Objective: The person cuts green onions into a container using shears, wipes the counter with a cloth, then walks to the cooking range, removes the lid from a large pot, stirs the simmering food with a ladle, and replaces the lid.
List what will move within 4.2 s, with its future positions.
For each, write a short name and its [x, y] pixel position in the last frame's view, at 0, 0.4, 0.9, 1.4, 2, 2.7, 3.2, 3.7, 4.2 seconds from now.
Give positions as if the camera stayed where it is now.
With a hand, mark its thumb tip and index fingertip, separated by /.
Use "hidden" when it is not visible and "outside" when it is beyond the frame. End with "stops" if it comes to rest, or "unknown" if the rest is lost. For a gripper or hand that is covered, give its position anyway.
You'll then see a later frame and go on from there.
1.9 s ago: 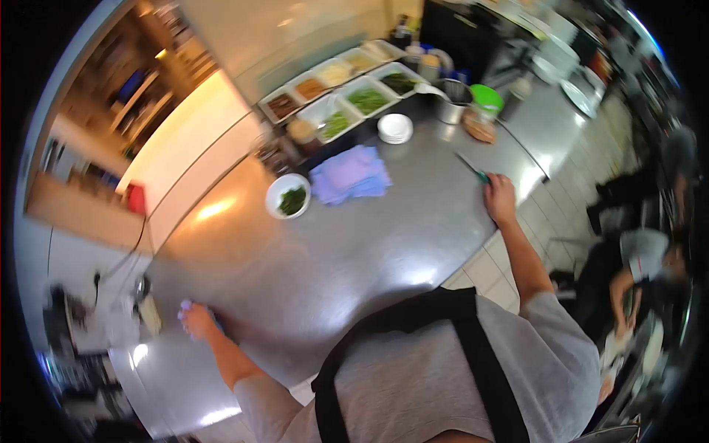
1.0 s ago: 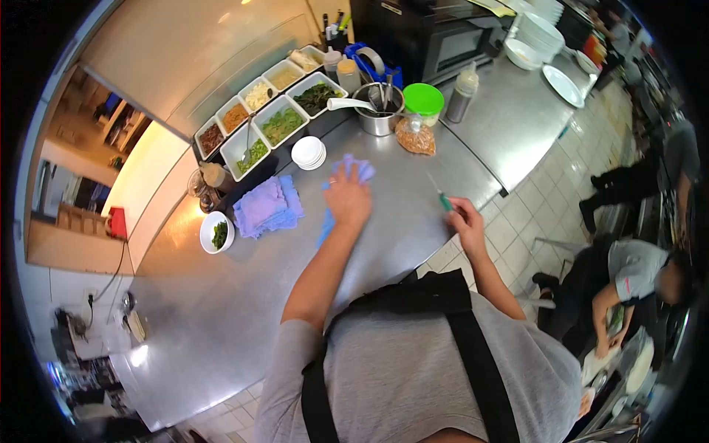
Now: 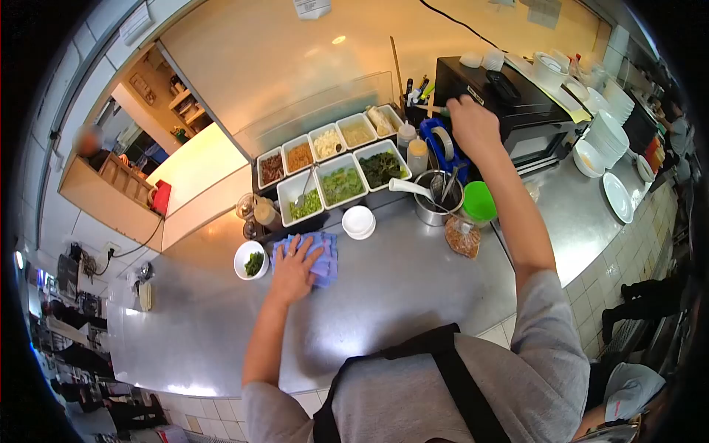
white paper order ticket: hidden hidden hidden [55, 162] [55, 162] [55, 162] [55, 162] [55, 162] [107, 280]
left hand: [312, 274]/[320, 248] [311, 347]/[298, 331] [307, 361]/[289, 345] [302, 367]/[281, 358] [289, 394]/[280, 384] [298, 418]/[295, 412] [209, 406]/[207, 402] [177, 373]/[177, 371] [191, 372]/[179, 363]
right hand: [458, 116]/[454, 107] [424, 84]/[425, 83] [407, 86]/[408, 85] [333, 130]/[327, 120] [301, 430]/[298, 429] [275, 411]/[273, 402] [133, 284]/[136, 272] [57, 197]/[62, 183] [116, 270]/[117, 272]

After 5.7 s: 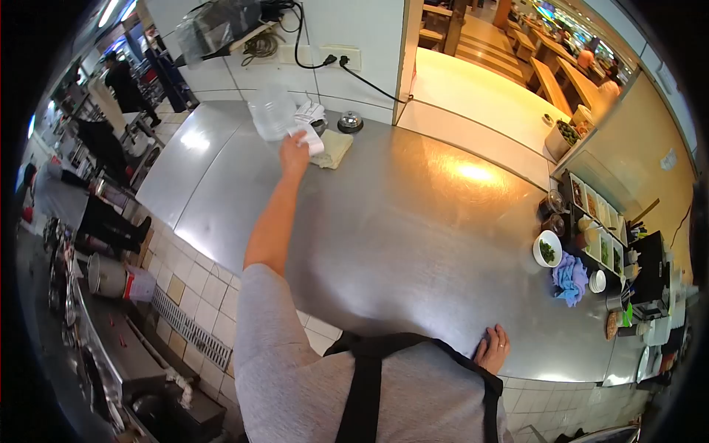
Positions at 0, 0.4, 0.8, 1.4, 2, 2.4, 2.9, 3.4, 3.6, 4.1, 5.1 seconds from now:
white paper order ticket: [309, 138] [304, 99] [330, 119] [328, 127] [328, 127] [328, 127] [328, 127] [328, 127] [328, 127] hidden hidden
wooden clothespins: hidden hidden hidden [476, 358] [476, 358] [474, 363] [474, 372] [456, 417] [488, 425] [571, 411] [636, 373]
left hand: [305, 145]/[304, 133] [305, 106]/[300, 100] [331, 131]/[320, 121] [432, 393]/[453, 381] [417, 368]/[420, 358] [418, 378]/[420, 368] [417, 375]/[419, 364] [452, 418]/[464, 407] [493, 431]/[497, 427] [547, 379]/[563, 361] [590, 343]/[586, 346]
right hand: [486, 342]/[491, 331] [490, 339]/[495, 328] [491, 341]/[497, 332] [460, 395]/[461, 392] [470, 393]/[461, 386] [497, 390]/[483, 371] [486, 394]/[480, 389] [466, 432]/[460, 430] [494, 437]/[489, 434] [570, 420]/[565, 418] [636, 372]/[634, 371]

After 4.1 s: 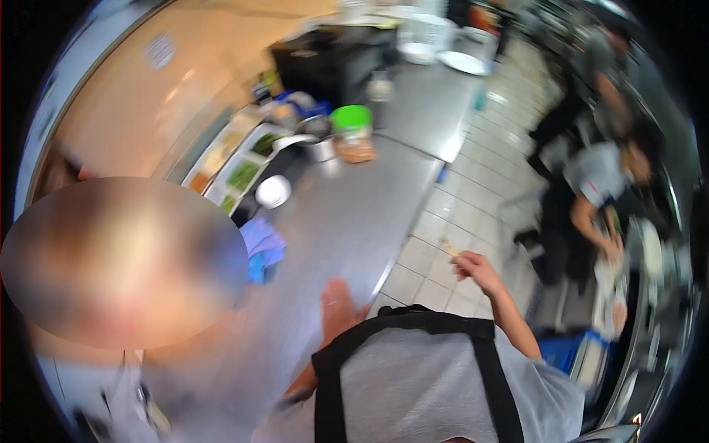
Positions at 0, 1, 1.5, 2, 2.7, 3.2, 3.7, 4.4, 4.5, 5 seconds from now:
wooden clothespins: [449, 248] [466, 78] hidden hidden hidden hidden [461, 73] stops
small glass shaker jar: hidden hidden [213, 224] [190, 266] [184, 295] [188, 289] [188, 289] hidden hidden hidden
small metal cup: [196, 262] [196, 262] [196, 262] [196, 262] [196, 262] [174, 272] [308, 258] [395, 186] [429, 161] [508, 99]
small metal tongs: hidden hidden hidden [319, 124] [319, 124] [319, 124] [319, 124] [430, 97] [471, 115] [516, 98]
left hand: [365, 306]/[344, 283] [344, 220]/[350, 222] [324, 241]/[323, 243] [193, 270]/[190, 268] [182, 290]/[177, 290] [173, 278]/[168, 276] [299, 266]/[291, 255] [407, 196]/[377, 171] [441, 173]/[415, 145] [515, 109]/[509, 90]
right hand: [458, 259]/[453, 265] [466, 77]/[462, 80] [462, 77]/[461, 81] [453, 112]/[452, 114] [425, 151]/[425, 155] [393, 137]/[397, 139] [317, 117]/[317, 118] [459, 96]/[454, 96] [492, 115]/[486, 116] [528, 96]/[522, 99]

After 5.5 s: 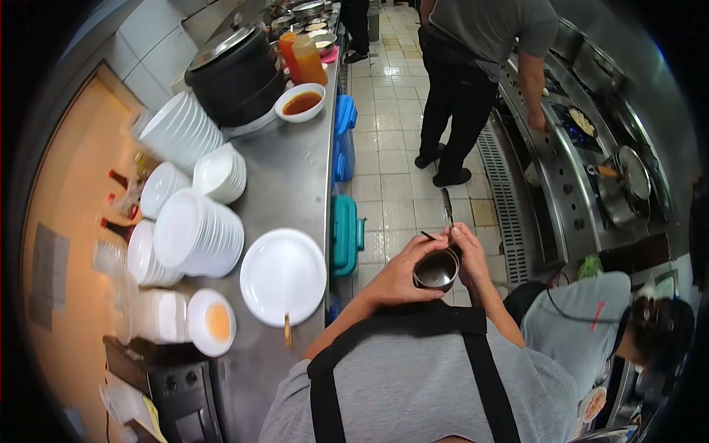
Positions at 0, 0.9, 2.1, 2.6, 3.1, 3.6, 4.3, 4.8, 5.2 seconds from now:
small metal cup: [435, 269] [375, 30] [404, 6] outside outside outside outside stops
small metal tongs: [442, 216] [409, 47] [435, 21] [422, 4] outside outside outside outside outside
left hand: [439, 297]/[446, 246] [386, 30]/[365, 21] [404, 6]/[404, 1] outside outside outside outside stops
right hand: [454, 228]/[446, 230] [417, 45]/[420, 45] [430, 17]/[434, 18] [419, 2]/[420, 3] outside outside outside outside outside

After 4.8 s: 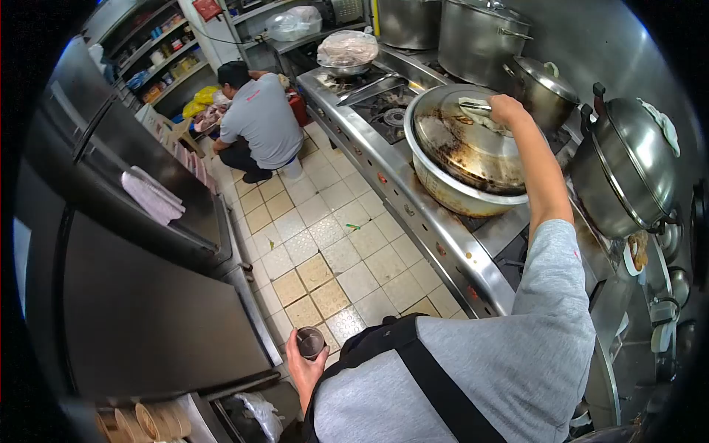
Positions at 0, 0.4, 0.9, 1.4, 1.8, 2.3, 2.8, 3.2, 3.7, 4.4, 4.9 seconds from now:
small metal cup: [309, 343] [281, 262] [264, 221] [288, 205] [326, 167] [362, 113] stops
small metal tongs: [476, 107] [499, 81] [540, 82] [479, 96] [484, 101] [418, 177] [368, 221] [363, 143] [403, 226] [415, 279] [474, 166]
large scorched metal pot lid: [471, 138] [488, 120] [522, 128] [474, 139] [475, 141] [482, 142] [482, 142] [482, 142] [482, 142] [496, 111] [427, 22]
off-white rag: [483, 114] [514, 98] [553, 112] [491, 119] [493, 122] [497, 121] [497, 121] [497, 121] [497, 121] [500, 76] hidden
long metal ladle: [371, 87] [371, 87] [371, 87] [371, 87] [371, 87] [371, 87] [374, 84] [379, 68] [468, 220] [466, 222] [476, 174]
left hand: [326, 349]/[296, 330] [291, 270]/[274, 243] [269, 227]/[261, 202] [291, 208]/[285, 182] [326, 169]/[322, 145] [360, 116]/[353, 97] [351, 101]/[351, 93] [345, 92]/[346, 100] [434, 110]/[444, 112] [485, 67]/[498, 64] [407, 11]/[416, 13]
right hand: [497, 110]/[492, 107] [514, 92]/[516, 85] [547, 95]/[553, 87] [490, 107]/[494, 103] [491, 109]/[497, 101] [408, 179]/[416, 180] [355, 217]/[361, 226] [349, 145]/[361, 140] [390, 218]/[403, 222] [420, 287]/[440, 276] [488, 186]/[491, 186]

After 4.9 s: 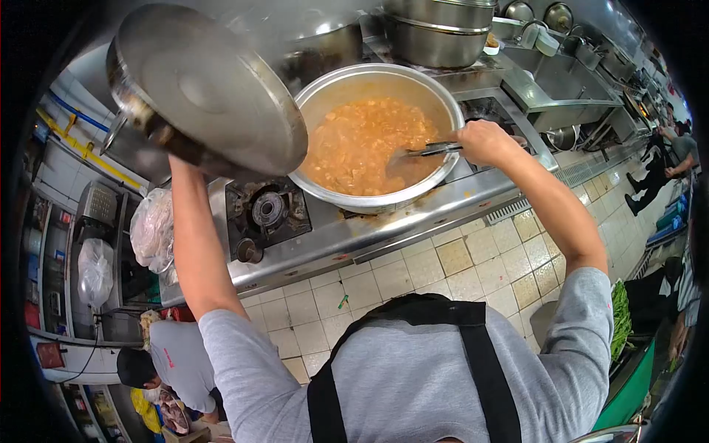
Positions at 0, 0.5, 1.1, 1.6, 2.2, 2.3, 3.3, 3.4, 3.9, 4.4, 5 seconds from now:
small metal tongs: [434, 150] [398, 126] [437, 139] [421, 153] [371, 138] [384, 146] [498, 157] [503, 167] [543, 239] [586, 292] [564, 234]
large scorched metal pot lid: [207, 94] [211, 119] [215, 128] [198, 139] [198, 142] [206, 136] [335, 77] [360, 84] [391, 113] [392, 131] [394, 130]
off-white rag: hidden hidden hidden hidden hidden hidden [288, 68] [315, 58] [382, 74] [396, 95] [389, 98]
long metal ladle: [427, 152] [390, 124] [425, 140] [405, 156] [362, 137] [371, 143] [459, 138] [467, 147] [543, 185] [557, 250] [542, 167]
left hand: [181, 106]/[192, 97] [180, 142]/[189, 133] [189, 146]/[197, 137] [180, 155]/[188, 146] [182, 158]/[190, 149] [187, 153]/[195, 144] [283, 76]/[283, 57] [304, 70]/[302, 50] [362, 76]/[368, 61] [371, 94]/[380, 81] [441, 212]/[443, 205]
right hand: [471, 148]/[465, 145] [421, 125]/[418, 125] [467, 136]/[460, 132] [450, 153]/[440, 143] [397, 137]/[393, 135] [411, 144]/[404, 142] [509, 171]/[508, 157] [512, 181]/[512, 167] [547, 233]/[537, 224] [577, 297]/[568, 292] [545, 247]/[535, 228]

